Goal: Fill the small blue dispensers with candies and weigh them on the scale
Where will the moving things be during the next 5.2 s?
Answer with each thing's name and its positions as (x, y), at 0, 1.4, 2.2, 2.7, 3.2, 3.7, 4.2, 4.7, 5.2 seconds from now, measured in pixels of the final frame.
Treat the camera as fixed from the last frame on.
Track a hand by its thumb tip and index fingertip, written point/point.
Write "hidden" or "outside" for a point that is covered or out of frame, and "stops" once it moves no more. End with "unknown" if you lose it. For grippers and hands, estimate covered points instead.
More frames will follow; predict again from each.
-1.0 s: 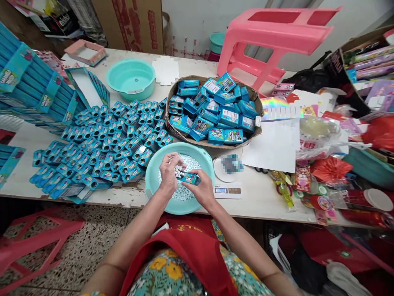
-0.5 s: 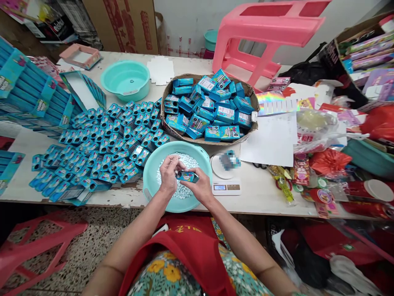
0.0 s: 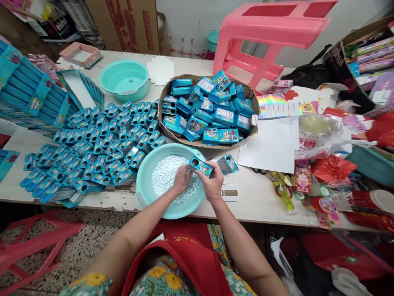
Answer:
small blue candy dispenser: (201, 167) (180, 180) (181, 185) (185, 183) (224, 197) (241, 195) (252, 195) (257, 194) (261, 197)
left hand: (191, 171)/(192, 167) (164, 158)/(167, 166) (170, 160)/(172, 168) (170, 161)/(172, 165) (175, 200)/(176, 194) (186, 174)/(181, 183) (228, 162)/(223, 163) (231, 156)/(236, 155) (236, 151)/(229, 156)
right hand: (198, 171)/(206, 164) (173, 186)/(179, 177) (176, 188)/(183, 180) (181, 188)/(187, 179) (222, 203)/(228, 193) (238, 199)/(245, 193) (250, 199)/(256, 194) (256, 196)/(261, 193) (260, 200)/(266, 196)

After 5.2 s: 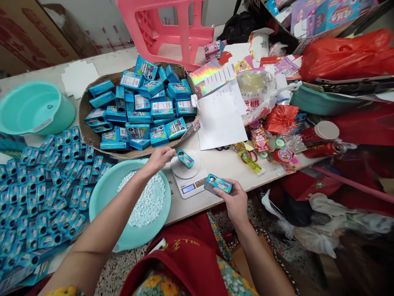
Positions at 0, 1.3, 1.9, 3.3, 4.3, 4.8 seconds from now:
small blue candy dispenser: (218, 185) (215, 184) (214, 185) (158, 215) (140, 220) (127, 219)
left hand: (176, 150)/(175, 157) (178, 150)/(185, 149) (176, 155)/(180, 152) (145, 206)/(148, 201) (131, 217)/(134, 216) (100, 232)/(108, 222)
right hand: (216, 189)/(223, 181) (213, 186)/(220, 179) (212, 187)/(219, 179) (161, 221)/(164, 211) (145, 222)/(149, 208) (132, 224)/(136, 209)

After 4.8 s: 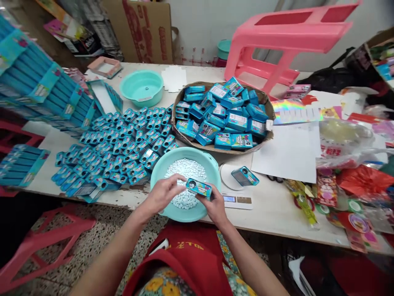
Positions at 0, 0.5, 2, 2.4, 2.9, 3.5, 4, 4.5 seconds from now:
small blue candy dispenser: (199, 188) (123, 200) (126, 188) stops
small blue candy dispenser: (245, 176) (245, 176) (228, 175) (204, 179) (231, 177) (241, 174) (241, 174) (238, 168)
left hand: (185, 186)/(186, 183) (119, 202)/(116, 203) (191, 159)/(189, 168) (193, 151)/(193, 162) (186, 169)/(183, 166) (185, 172)/(184, 171) (188, 177)/(186, 175) (197, 167)/(199, 169)
right hand: (197, 195)/(200, 186) (209, 183)/(212, 176) (229, 180)/(235, 171) (203, 183)/(208, 174) (233, 182)/(239, 174) (269, 189)/(271, 186) (268, 191)/(265, 188) (241, 175)/(245, 168)

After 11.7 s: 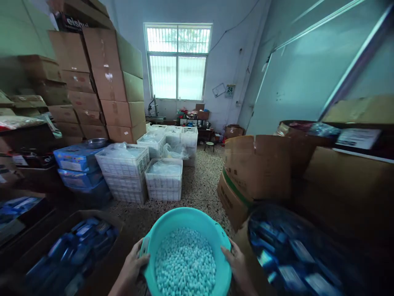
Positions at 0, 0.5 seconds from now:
teal basin of white candies: (187, 254) (200, 156)
left hand: (150, 253)/(149, 239) (189, 149)/(187, 149)
right hand: (223, 245)/(223, 240) (211, 159)/(210, 161)

